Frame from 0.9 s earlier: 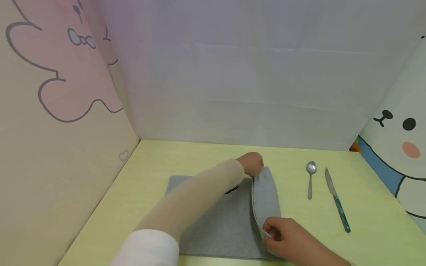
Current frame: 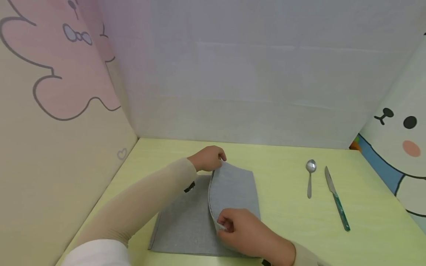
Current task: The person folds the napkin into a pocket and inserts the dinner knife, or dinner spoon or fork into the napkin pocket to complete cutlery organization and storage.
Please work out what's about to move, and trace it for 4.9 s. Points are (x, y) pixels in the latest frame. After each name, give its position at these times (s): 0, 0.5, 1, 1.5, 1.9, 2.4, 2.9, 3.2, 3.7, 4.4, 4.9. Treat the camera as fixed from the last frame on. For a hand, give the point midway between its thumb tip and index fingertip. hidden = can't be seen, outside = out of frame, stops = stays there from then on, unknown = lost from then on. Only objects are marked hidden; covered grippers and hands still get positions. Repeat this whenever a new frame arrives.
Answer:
gray cloth napkin: (210, 209) (206, 207) (203, 205) (199, 206) (198, 208) (198, 209) (212, 209) (214, 209) stops
left hand: (222, 163) (203, 172) (195, 167) (178, 166) (174, 172) (175, 173) (187, 172) stops
right hand: (218, 232) (197, 241) (184, 239) (167, 240) (162, 247) (161, 249) (173, 249) (175, 247) (169, 249) (168, 255) (169, 261)

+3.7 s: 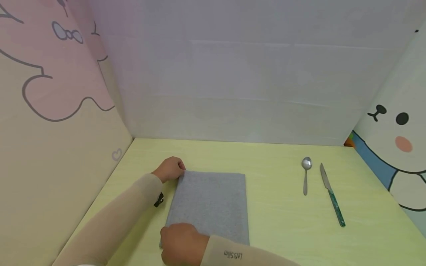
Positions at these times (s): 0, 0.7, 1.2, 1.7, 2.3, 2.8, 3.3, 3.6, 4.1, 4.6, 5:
gray cloth napkin: (209, 208) (209, 209) (212, 209) (221, 208) (219, 210) stops
left hand: (182, 172) (182, 174) (184, 174) (192, 173) (206, 181) (207, 186) (207, 188) (206, 188) (205, 187) (203, 187) (215, 196)
right hand: (166, 250) (165, 255) (167, 262) (184, 263) (219, 211) (220, 194) (237, 198) (243, 212) (249, 247) (251, 263) (250, 263)

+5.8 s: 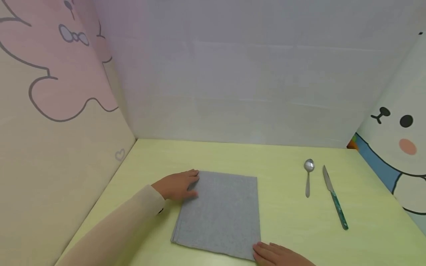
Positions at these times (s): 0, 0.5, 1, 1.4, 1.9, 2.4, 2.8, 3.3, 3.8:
gray cloth napkin: (220, 211) (222, 209) (222, 208) (222, 208) (225, 205) (230, 199) (235, 196) stops
left hand: (197, 185) (194, 187) (189, 196) (188, 196) (186, 201) (188, 216) (199, 235) (203, 242) (202, 242)
right hand: outside (262, 265) (271, 245) (262, 258) (270, 236) (269, 197) (262, 180) (259, 175) (261, 182)

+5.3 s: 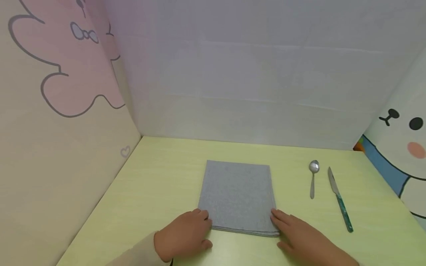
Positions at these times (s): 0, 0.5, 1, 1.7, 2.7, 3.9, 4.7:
left hand: (208, 239) (236, 236) (265, 232) (273, 228) (265, 217) (242, 189) (222, 169)
right hand: (273, 233) (276, 255) (276, 259) (276, 259) (271, 257) stops

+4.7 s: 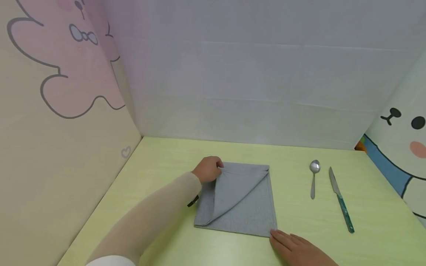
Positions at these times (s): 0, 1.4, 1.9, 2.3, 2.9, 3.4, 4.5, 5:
left hand: (221, 170) (208, 162) (207, 163) (207, 163) (206, 175) (196, 214) (194, 218) (195, 222)
right hand: (270, 259) (270, 258) (269, 258) (270, 259) (269, 257) (268, 255) (258, 163) (258, 167)

